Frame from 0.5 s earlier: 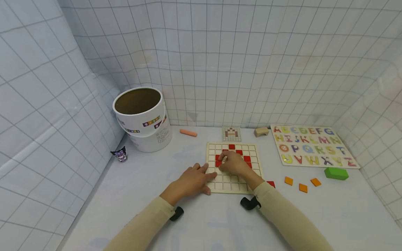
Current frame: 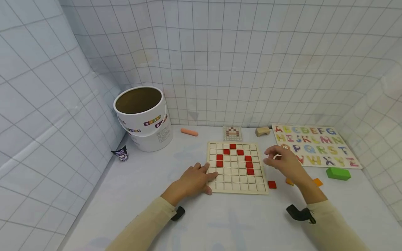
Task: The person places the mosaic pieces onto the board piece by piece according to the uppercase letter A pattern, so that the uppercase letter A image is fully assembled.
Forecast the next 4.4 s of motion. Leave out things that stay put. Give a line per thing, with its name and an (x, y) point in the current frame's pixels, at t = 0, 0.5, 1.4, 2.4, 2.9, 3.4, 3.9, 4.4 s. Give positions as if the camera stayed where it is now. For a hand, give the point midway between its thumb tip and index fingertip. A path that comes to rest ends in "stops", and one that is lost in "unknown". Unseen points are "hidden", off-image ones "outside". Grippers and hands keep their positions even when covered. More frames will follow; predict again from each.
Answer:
red square mosaic tile: (272, 185) (272, 185) (273, 181) (239, 169) (222, 170) stops
right hand: (255, 158) (263, 181) (261, 181) (232, 169) (215, 170) (215, 170) (267, 169) (308, 186)

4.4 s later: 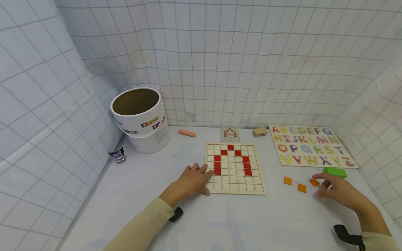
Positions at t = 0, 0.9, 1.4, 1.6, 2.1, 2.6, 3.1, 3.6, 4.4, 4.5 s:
orange square mosaic tile: (314, 183) (314, 186) (314, 186) (314, 184) (311, 177) (278, 156) (233, 160) (224, 164) stops
right hand: (305, 185) (305, 186) (306, 187) (307, 186) (303, 175) (270, 156) (227, 161) (219, 166) (284, 175) (291, 181)

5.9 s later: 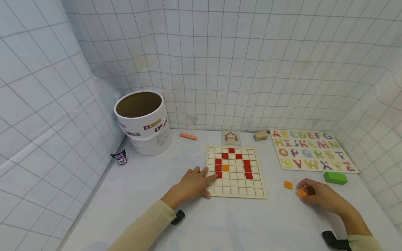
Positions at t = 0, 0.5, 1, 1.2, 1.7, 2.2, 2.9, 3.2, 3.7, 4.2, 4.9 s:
orange square mosaic tile: (301, 193) (301, 180) (268, 160) (249, 159) (234, 167) stops
orange square mosaic tile: (288, 185) (288, 185) (288, 185) (288, 185) (288, 185) (288, 185) (288, 185) (288, 185) (288, 185) (281, 177) (262, 163)
right hand: (291, 193) (294, 180) (261, 160) (243, 159) (228, 167) (227, 169) (280, 176) (280, 183) (279, 186) (271, 177) (255, 164)

